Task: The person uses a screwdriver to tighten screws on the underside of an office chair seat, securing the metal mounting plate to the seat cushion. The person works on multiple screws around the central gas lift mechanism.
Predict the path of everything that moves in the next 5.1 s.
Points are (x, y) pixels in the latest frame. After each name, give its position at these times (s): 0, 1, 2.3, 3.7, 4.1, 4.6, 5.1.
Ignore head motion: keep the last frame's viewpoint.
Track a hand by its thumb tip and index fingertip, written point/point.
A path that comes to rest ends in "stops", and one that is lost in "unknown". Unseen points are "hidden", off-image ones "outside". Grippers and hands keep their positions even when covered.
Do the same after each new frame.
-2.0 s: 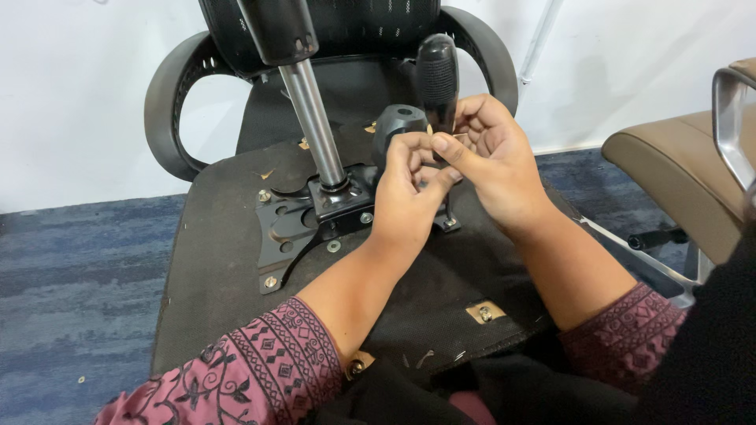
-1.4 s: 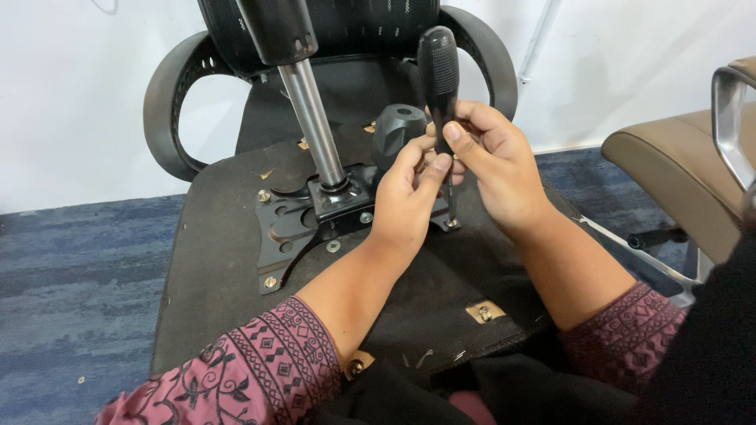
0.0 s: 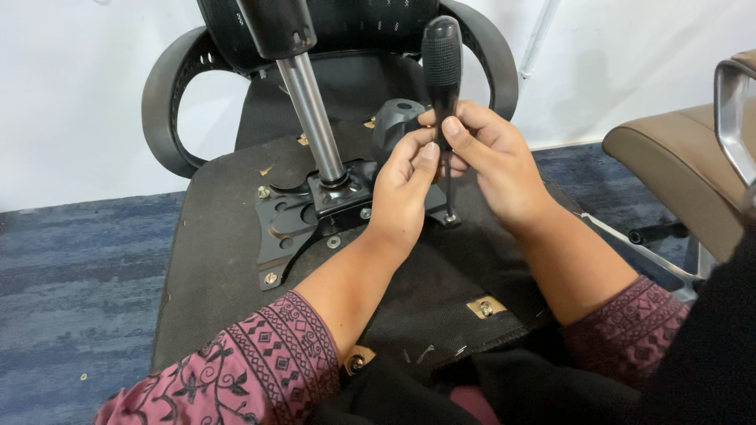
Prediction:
left hand: (434, 145)/(450, 133) (433, 145)/(455, 144) (437, 147)/(451, 139) (437, 150)/(453, 139) (431, 148)/(449, 147) stops
right hand: (450, 121)/(425, 124) (444, 123)/(454, 132) (451, 117)/(430, 119) (459, 115)/(423, 121) (440, 130)/(449, 127) (455, 117)/(422, 124) (459, 112)/(426, 127)

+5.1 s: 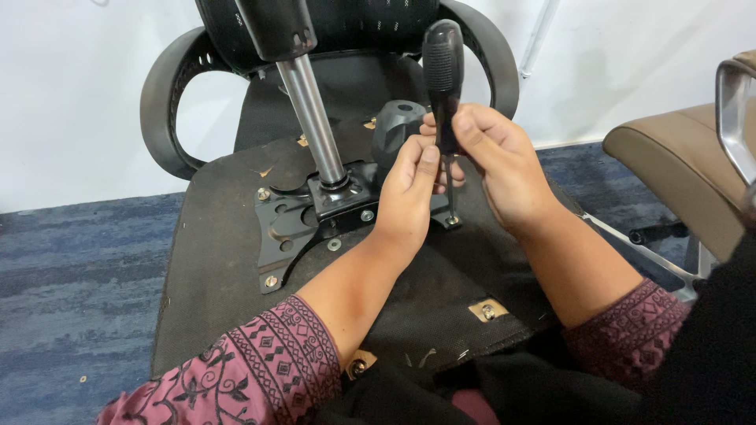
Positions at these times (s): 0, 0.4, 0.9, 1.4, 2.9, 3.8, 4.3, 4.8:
black-handled screwdriver: (445, 106) (456, 102) (450, 105) (453, 104) (489, 105) (564, 130) (611, 201) (535, 136)
black chair seat with mounting plate and gas lift: (348, 240) (348, 240) (348, 240) (348, 240) (348, 240) (364, 252) (365, 251) (333, 258)
metal screw: (454, 221) (455, 219) (455, 218) (453, 221) (400, 180) stops
left hand: (434, 144)/(452, 151) (439, 149)/(453, 140) (437, 147)/(454, 142) (438, 149)/(458, 141) (201, 178)/(188, 174) (216, 201)/(231, 221) (208, 206)/(227, 223) (151, 267)/(179, 277)
right hand: (462, 113)/(428, 128) (449, 122)/(443, 120) (450, 121)/(424, 125) (458, 117)/(440, 119) (431, 115)/(458, 106) (520, 124)/(530, 118) (572, 217)/(616, 183) (503, 146)/(534, 134)

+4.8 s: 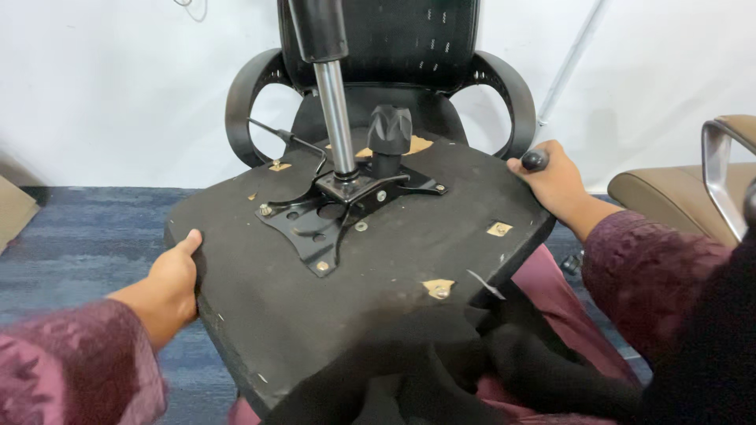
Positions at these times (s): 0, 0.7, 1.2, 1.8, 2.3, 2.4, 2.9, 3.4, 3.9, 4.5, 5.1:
black-handled screwdriver: (535, 157) (532, 169) (536, 174) (591, 211) (586, 199) (588, 198) (593, 200) (593, 218) (581, 231) (579, 164) (602, 173)
black chair seat with mounting plate and gas lift: (364, 234) (365, 223) (381, 229) (397, 234) (392, 227) (393, 226) (392, 229) (389, 227) (357, 230) (362, 202) (381, 219)
left hand: (198, 234)/(215, 249) (227, 246)/(258, 259) (279, 302)/(309, 334) (293, 394)/(298, 392) (161, 325)/(193, 328) (69, 293)/(128, 299) (144, 417)/(167, 423) (206, 202)/(198, 211) (202, 210)/(228, 235) (156, 181)/(188, 197) (141, 228)/(183, 245)
right hand: (508, 163)/(534, 156) (500, 178)/(522, 163) (502, 188)/(524, 169) (533, 218)/(550, 253) (541, 215)/(553, 272) (548, 216)/(561, 270) (547, 209)/(553, 248) (555, 216)/(561, 256) (538, 230)/(541, 251) (543, 171)/(534, 193) (524, 166)/(519, 185)

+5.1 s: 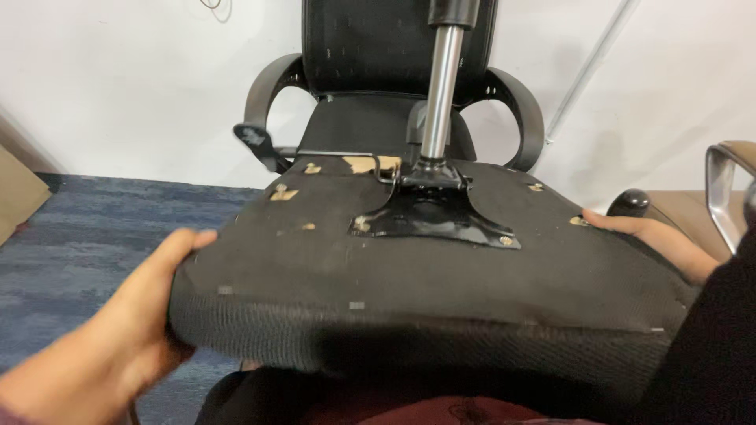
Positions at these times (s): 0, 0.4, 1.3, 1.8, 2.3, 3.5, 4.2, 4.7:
black-handled screwdriver: (627, 208) (606, 204) (589, 214) (575, 190) (500, 106) (421, 140) (373, 159) (365, 145)
black chair seat with mounting plate and gas lift: (428, 238) (429, 250) (426, 258) (404, 262) stops
metal screw: (360, 223) (360, 223) (360, 223) (360, 223) (360, 223) (354, 267) stops
left hand: (202, 235)/(235, 254) (219, 285)/(257, 301) (248, 282)/(271, 304) outside (426, 415)/(401, 410) (351, 262)/(352, 256) (356, 247)/(359, 236) (361, 245)/(360, 236)
right hand: (552, 197)/(544, 215) (543, 200)/(537, 216) (544, 212)/(539, 227) (548, 196)/(571, 190) (469, 112)/(447, 112) (399, 116)/(403, 153) (356, 168)/(356, 153) (356, 168)/(354, 147)

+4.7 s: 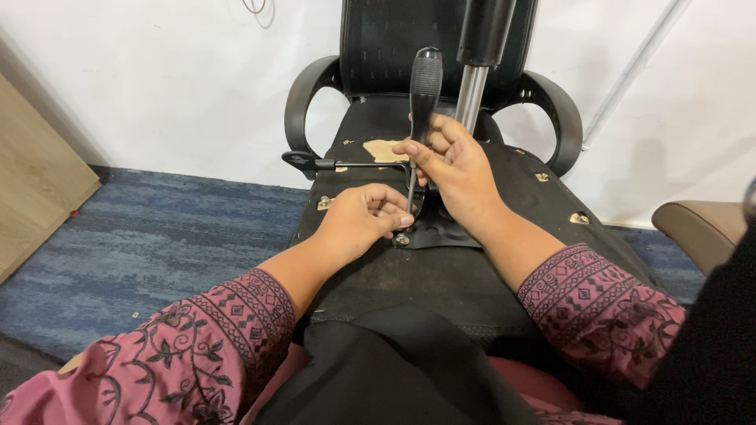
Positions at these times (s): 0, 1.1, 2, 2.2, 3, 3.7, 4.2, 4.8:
black-handled screwdriver: (421, 122) (395, 127) (400, 128) (405, 119) (404, 121) (395, 123) (402, 126) (402, 128)
left hand: (409, 220)/(409, 212) (404, 173)/(407, 163) (408, 181)/(412, 173) (401, 172)/(406, 161) (399, 173)/(405, 162) (399, 173)/(409, 167) (405, 176)/(410, 169) (409, 182)/(406, 174)
right hand: (411, 143)/(410, 123) (406, 139)/(384, 141) (426, 133)/(394, 130) (494, 110)/(406, 120) (417, 160)/(409, 129) (407, 160)/(401, 148) (411, 160)/(400, 153) (414, 164)/(395, 148)

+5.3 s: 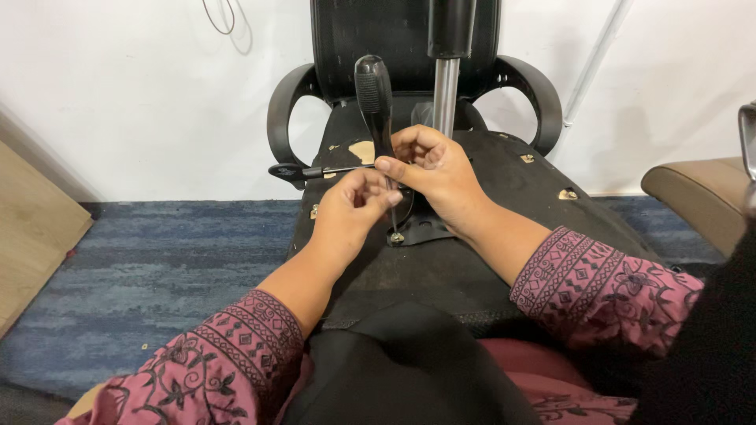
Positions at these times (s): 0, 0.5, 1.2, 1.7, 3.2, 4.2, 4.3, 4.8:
black-handled screwdriver: (380, 132) (380, 134) (381, 132) (378, 133) (423, 123) stops
left hand: (397, 195)/(390, 188) (404, 233)/(398, 228) (405, 210)/(398, 210) (365, 161)/(390, 161) (399, 233)/(394, 225) stops
right hand: (384, 163)/(387, 151) (384, 164)/(389, 153) (386, 162)/(387, 152) (394, 155)/(366, 150) (420, 135)/(430, 135) stops

